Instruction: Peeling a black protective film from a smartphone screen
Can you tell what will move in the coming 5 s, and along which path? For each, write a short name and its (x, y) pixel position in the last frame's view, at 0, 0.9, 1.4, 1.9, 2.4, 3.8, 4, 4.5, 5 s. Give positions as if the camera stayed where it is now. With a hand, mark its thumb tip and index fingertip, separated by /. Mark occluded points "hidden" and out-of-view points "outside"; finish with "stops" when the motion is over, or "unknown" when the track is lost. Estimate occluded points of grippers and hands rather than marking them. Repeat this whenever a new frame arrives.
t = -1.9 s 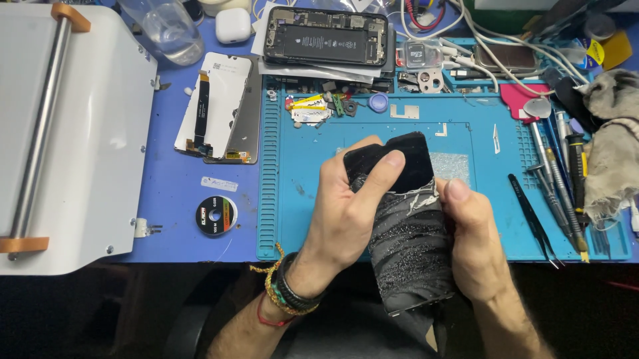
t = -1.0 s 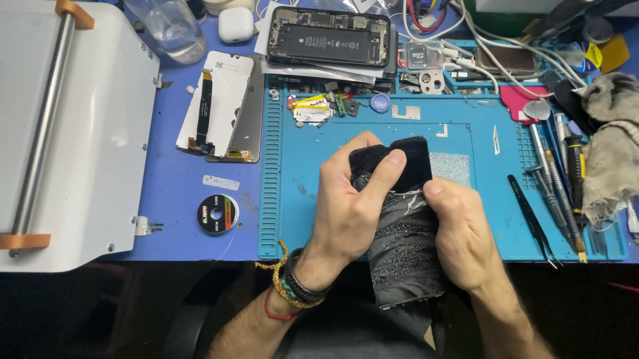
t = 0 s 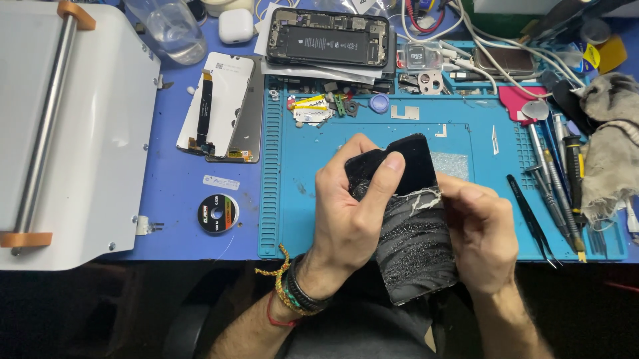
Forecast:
black smartphone screen with wrinkled film: (403, 219) (401, 220) (399, 217) (399, 218) (403, 229) (395, 275) (388, 293) (382, 258) (384, 263)
left hand: (397, 158)/(376, 188) (396, 158)/(373, 188) (393, 157)/(372, 185) (392, 156)/(375, 184) (395, 165)/(376, 193) (405, 201)/(376, 223) (391, 226)/(365, 246) (380, 190)/(370, 206) (388, 195)/(376, 213)
right hand: (461, 187)/(415, 205) (439, 185)/(427, 208) (458, 192)/(423, 204) (445, 199)/(399, 187) (435, 196)/(419, 221) (425, 236)/(402, 233) (423, 249)/(387, 240) (398, 235)/(374, 191) (404, 243)/(377, 199)

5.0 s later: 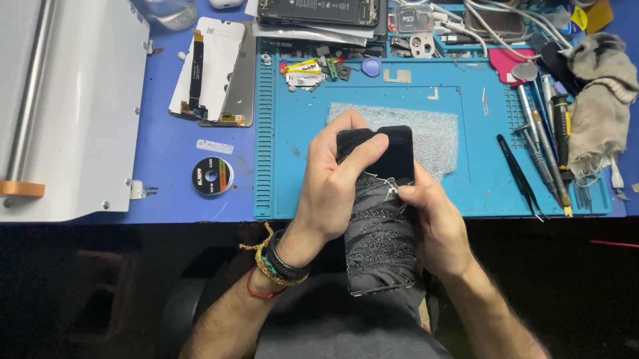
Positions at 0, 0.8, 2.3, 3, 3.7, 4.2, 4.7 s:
black smartphone screen with wrinkled film: (378, 209) (375, 203) (369, 197) (375, 193) (374, 190) (380, 196) (380, 197)
left hand: (381, 137)/(370, 158) (378, 132)/(367, 150) (362, 126)/(355, 142) (371, 130)/(362, 148) (370, 128)/(361, 145) (378, 134)/(367, 150) (378, 132)/(355, 157)
right hand: (398, 190)/(372, 152) (406, 183)/(376, 172) (428, 187)/(394, 196) (424, 167)/(387, 177) (416, 170)/(394, 169) (410, 173)/(406, 186) (416, 176)/(418, 193)

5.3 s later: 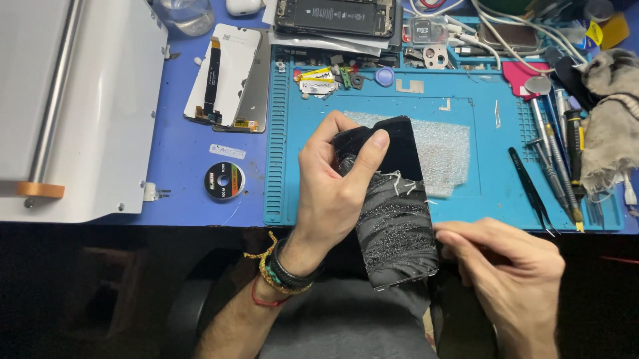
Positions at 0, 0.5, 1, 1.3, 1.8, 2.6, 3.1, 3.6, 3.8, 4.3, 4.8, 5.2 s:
black smartphone screen with wrinkled film: (387, 202) (403, 201) (403, 196) (407, 193) (413, 206) (415, 208) (420, 215) (413, 213) (412, 211) (405, 208) (408, 205) (396, 197)
left hand: (383, 135)/(360, 157) (406, 133)/(379, 153) (410, 130)/(383, 147) (417, 130)/(387, 147) (432, 143)/(407, 158) (426, 140)/(404, 158) (430, 142)/(408, 160) (426, 137)/(401, 158) (425, 133)/(399, 156) (415, 131)/(392, 154) (414, 131)/(392, 152) (405, 123)/(383, 143)
right hand: (444, 233)/(439, 229) (538, 287)/(530, 282) (595, 324)/(607, 298) (606, 315)/(600, 315) (450, 195)/(435, 177) (433, 180)/(412, 150) (450, 192)/(415, 154) (436, 187)/(405, 148) (426, 176)/(401, 150) (419, 174)/(395, 142) (431, 172)/(394, 140) (431, 199)/(413, 183)

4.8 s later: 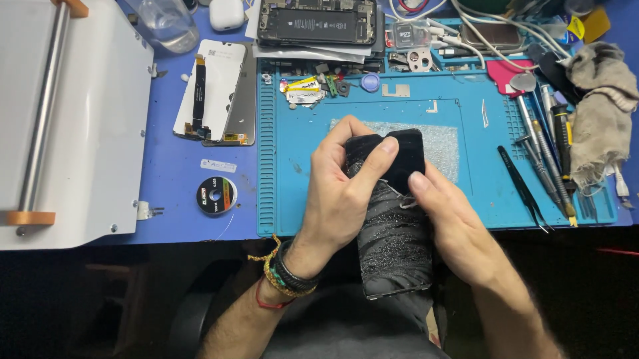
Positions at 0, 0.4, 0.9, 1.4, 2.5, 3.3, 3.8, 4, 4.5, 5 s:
black smartphone screen with wrinkled film: (390, 213) (381, 204) (400, 191) (392, 192) (393, 199) (390, 191) (390, 191) (392, 195) stops
left hand: (390, 141)/(372, 162) (380, 133)/(362, 154) (387, 145)/(386, 165) (395, 151)/(398, 154) (398, 159)/(398, 156) (390, 153)/(391, 147) (389, 155)/(388, 152) (393, 159)/(391, 152) (394, 159)/(392, 154) (396, 160)/(386, 168)
right hand: (410, 180)/(375, 148) (417, 203)/(400, 188) (426, 166)/(428, 204) (428, 174)/(381, 163) (424, 181)/(398, 178) (434, 168)/(421, 187) (434, 172)/(394, 185) (421, 174)/(426, 208) (427, 171)/(405, 202) (453, 190)/(431, 209)

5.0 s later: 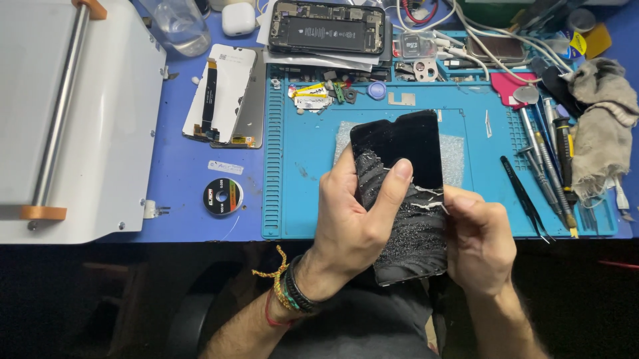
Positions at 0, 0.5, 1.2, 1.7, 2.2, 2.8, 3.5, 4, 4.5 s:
black smartphone screen with wrinkled film: (402, 197) (399, 196) (402, 199) (397, 202) (395, 200) (397, 209) stops
left hand: (405, 165)/(394, 172) (401, 163)/(392, 165) (405, 163)/(402, 156) (397, 159)/(398, 141) (396, 160)/(398, 138) (395, 164)/(400, 144) (401, 165)/(407, 144) stops
right hand: (458, 196)/(436, 214) (447, 201)/(407, 209) (453, 191)/(412, 199) (440, 206)/(411, 217) (420, 208)/(390, 193) (420, 202)/(390, 173) (434, 209)/(398, 184) (433, 210)/(398, 196) (427, 205)/(398, 200)

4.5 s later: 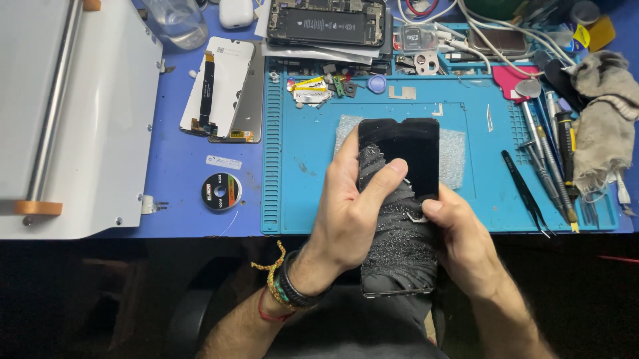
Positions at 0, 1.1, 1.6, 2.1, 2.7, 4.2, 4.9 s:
black smartphone screen with wrinkled film: (398, 206) (395, 197) (398, 197) (397, 196) (399, 200) (391, 189) (393, 191)
left hand: (401, 159)/(408, 135) (395, 154)/(395, 120) (396, 154)/(395, 132) (397, 156)/(388, 145) (399, 159)/(383, 154) (389, 152)/(364, 147) (393, 154)/(371, 146)
right hand: (429, 201)/(399, 195) (439, 184)/(417, 204) (444, 200)/(417, 215) (436, 197)/(430, 222) (439, 194)/(442, 224) (449, 200)/(409, 200) (472, 183)/(414, 198)

